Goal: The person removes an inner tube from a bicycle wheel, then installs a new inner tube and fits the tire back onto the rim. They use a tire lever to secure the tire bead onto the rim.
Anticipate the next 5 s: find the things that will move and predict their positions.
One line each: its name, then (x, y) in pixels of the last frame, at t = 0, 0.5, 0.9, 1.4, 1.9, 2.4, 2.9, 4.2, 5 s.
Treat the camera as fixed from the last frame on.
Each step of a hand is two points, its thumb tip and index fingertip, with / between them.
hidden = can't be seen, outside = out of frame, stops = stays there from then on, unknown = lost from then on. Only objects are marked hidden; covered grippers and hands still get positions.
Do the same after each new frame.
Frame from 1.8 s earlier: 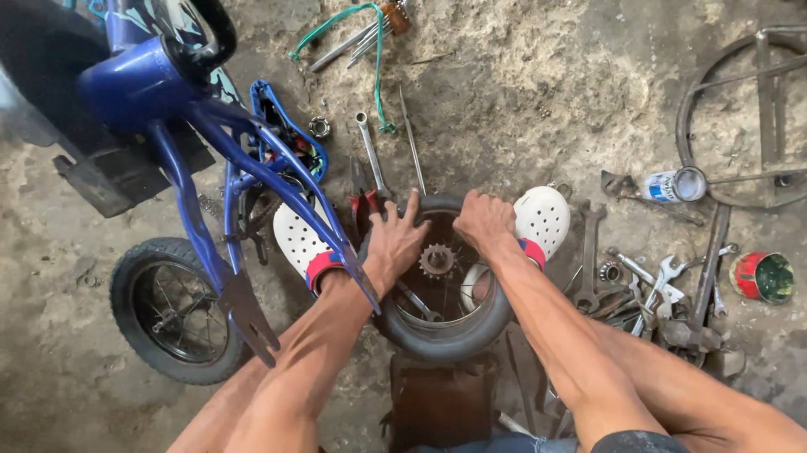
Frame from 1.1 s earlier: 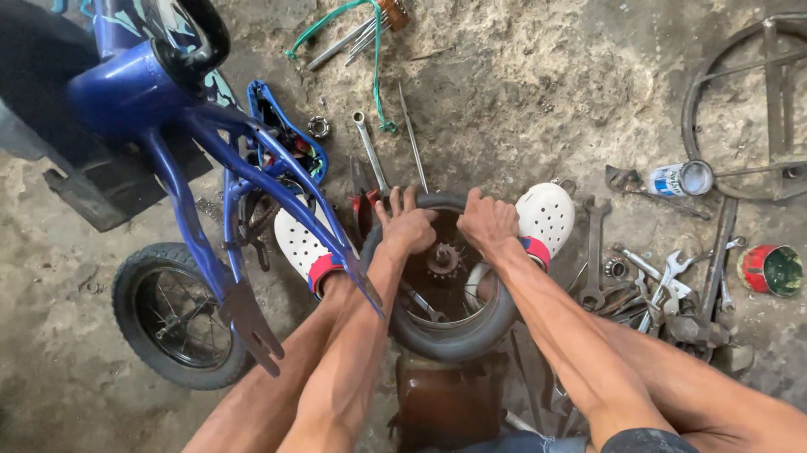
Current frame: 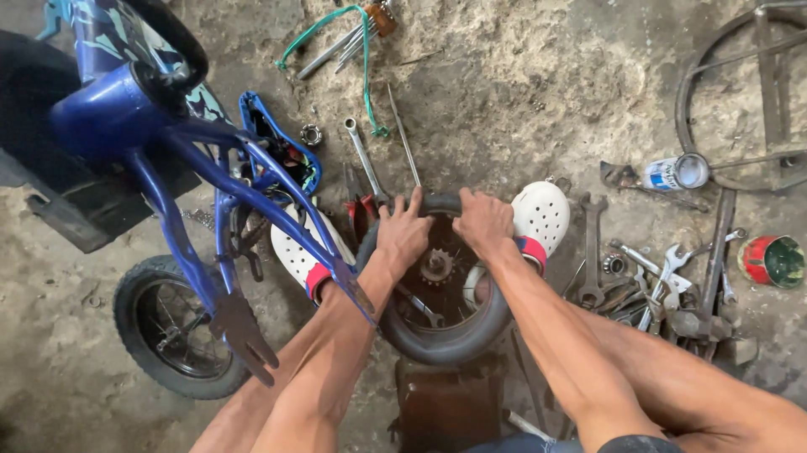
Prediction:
left hand: (421, 230)/(429, 224) (419, 230)/(432, 216) (419, 236)/(433, 220) (423, 243)/(438, 229) (419, 240)/(423, 218) (419, 238)/(431, 212) (424, 242)/(431, 207) (420, 230)/(430, 207) (421, 231)/(428, 217)
right hand: (462, 217)/(466, 204) (459, 215)/(467, 196) (459, 214)/(464, 203) (459, 215)/(460, 209) (453, 217)/(460, 205) (455, 213)/(462, 200) (452, 247)/(444, 225) (452, 237)/(445, 212) (460, 252)/(460, 215)

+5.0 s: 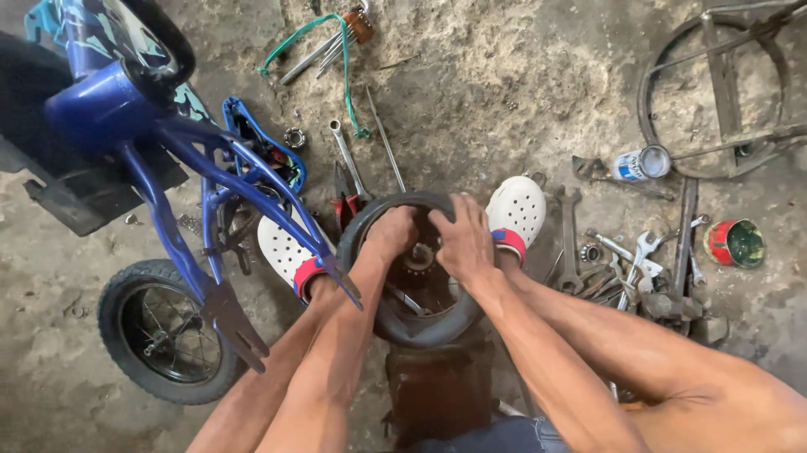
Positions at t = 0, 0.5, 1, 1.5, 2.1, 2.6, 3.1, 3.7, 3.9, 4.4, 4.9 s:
small bicycle wheel with black tire and sprocket: (419, 267) (420, 265) (423, 265) (427, 265) (427, 273) (425, 275) (422, 273) (425, 301) (428, 296) (405, 275) (423, 285)
dark gray rubber inner tube: (419, 272) (420, 272) (423, 272) (427, 271) (427, 279) (425, 280) (423, 279) (431, 307) (430, 303) (403, 282) (417, 294)
left hand: (408, 229)/(414, 216) (403, 238)/(415, 210) (404, 243)/(425, 212) (421, 229)/(431, 215) (420, 226)/(429, 220) (419, 228)/(422, 225) (417, 230)/(421, 221) (392, 272)/(405, 247) (376, 319)/(358, 303) (338, 307)/(330, 288) (450, 385)/(449, 357)
right hand: (446, 246)/(443, 210) (443, 238)/(439, 224) (445, 234)/(439, 221) (447, 228)/(446, 220) (445, 225)/(447, 218) (444, 227)/(446, 220) (480, 245)/(492, 227) (474, 321)/(503, 286) (472, 317)/(489, 300) (483, 356)/(474, 329) (485, 316)/(461, 297)

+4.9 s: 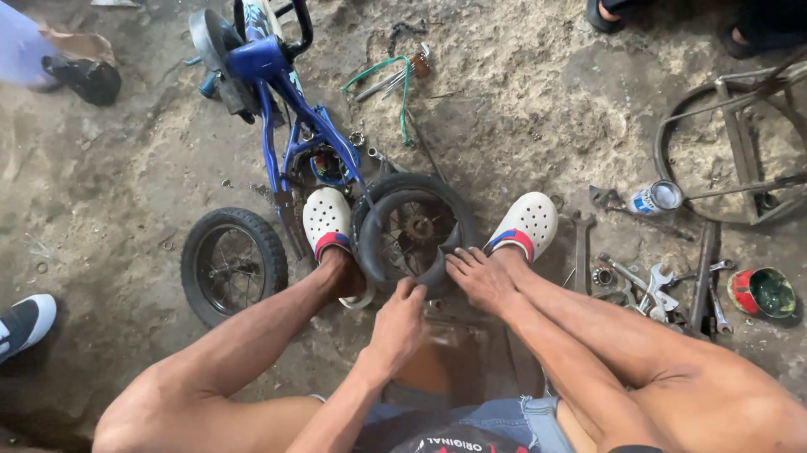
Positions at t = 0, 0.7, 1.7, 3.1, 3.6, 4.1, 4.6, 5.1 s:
small bicycle wheel with black tire and sprocket: (416, 234) (419, 240) (422, 245) (433, 249) (435, 237) (441, 242) stops
dark gray rubber inner tube: (410, 240) (412, 248) (417, 252) (426, 254) (434, 241) (441, 243) (439, 246) (445, 245)
left hand: (419, 305)/(423, 282) (408, 267)/(414, 260) (386, 294)/(404, 264) (402, 297)/(411, 278) (432, 315)/(450, 292) (407, 298)/(421, 279) (403, 289)/(412, 272) (415, 288)/(420, 260)
right hand: (469, 287)/(450, 264) (451, 291)/(432, 269) (432, 313)/(436, 250) (427, 316)/(425, 278) (482, 275)/(468, 254) (439, 307)/(433, 264) (432, 309)/(426, 251) (463, 295)/(452, 284)

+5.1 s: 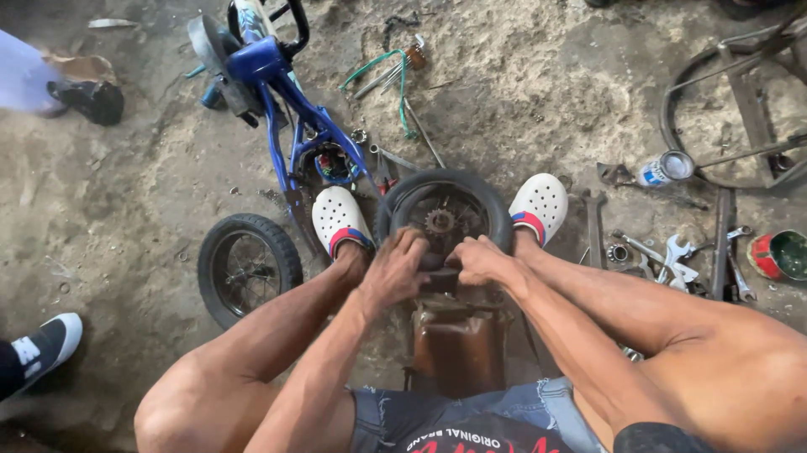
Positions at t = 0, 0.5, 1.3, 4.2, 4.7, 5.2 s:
left hand: (416, 274)/(419, 246) (380, 287)/(401, 257) (412, 283)/(421, 261) (363, 258)/(379, 246) (185, 159)/(196, 138) outside
right hand: (465, 279)/(454, 269) (436, 286)/(427, 259) (446, 257)/(435, 253) unknown

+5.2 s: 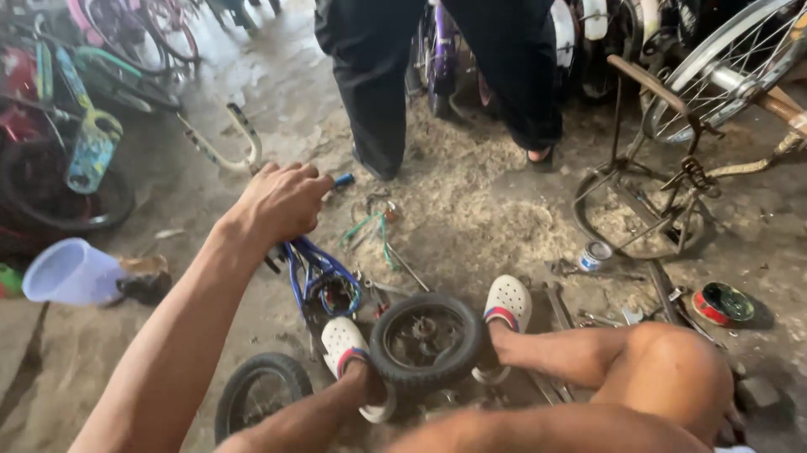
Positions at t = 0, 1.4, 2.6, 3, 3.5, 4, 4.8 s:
small bicycle wheel with black tire and sprocket: (426, 340) (419, 361) (413, 360) (408, 362) (412, 364) (411, 368) (422, 371)
left hand: (315, 199)/(318, 191) (408, 403)/(414, 389) (413, 414)/(416, 388) (403, 414)/(404, 390) (400, 413)/(403, 391) (412, 420)/(413, 403) (376, 377)/(382, 363)

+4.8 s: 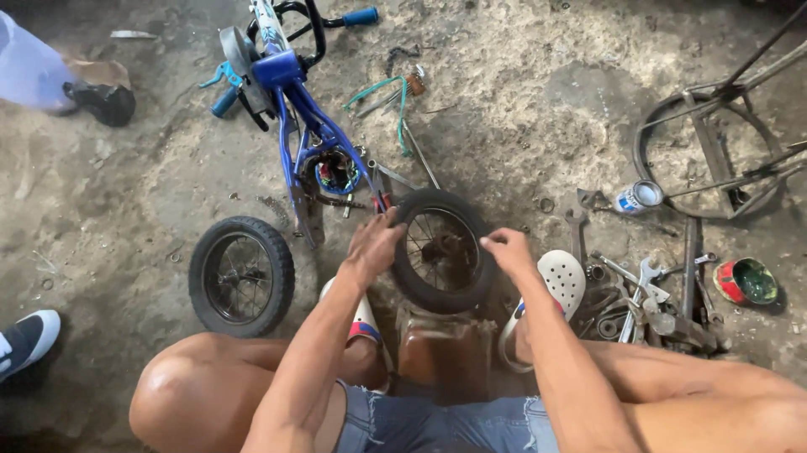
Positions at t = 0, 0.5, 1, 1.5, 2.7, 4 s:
small bicycle wheel with black tire and sprocket: (440, 250) (434, 249) (423, 243) (423, 249) stops
left hand: (391, 247)/(400, 233) (396, 233)/(377, 201) (384, 239)/(365, 220) (408, 232)/(417, 217) (421, 217)/(428, 210) (444, 223)/(440, 214)
right hand: (476, 248)/(479, 249) (470, 290)/(480, 297) (453, 256)/(464, 255) (460, 241)/(452, 226) (457, 223)/(450, 196) (457, 239)/(452, 217)

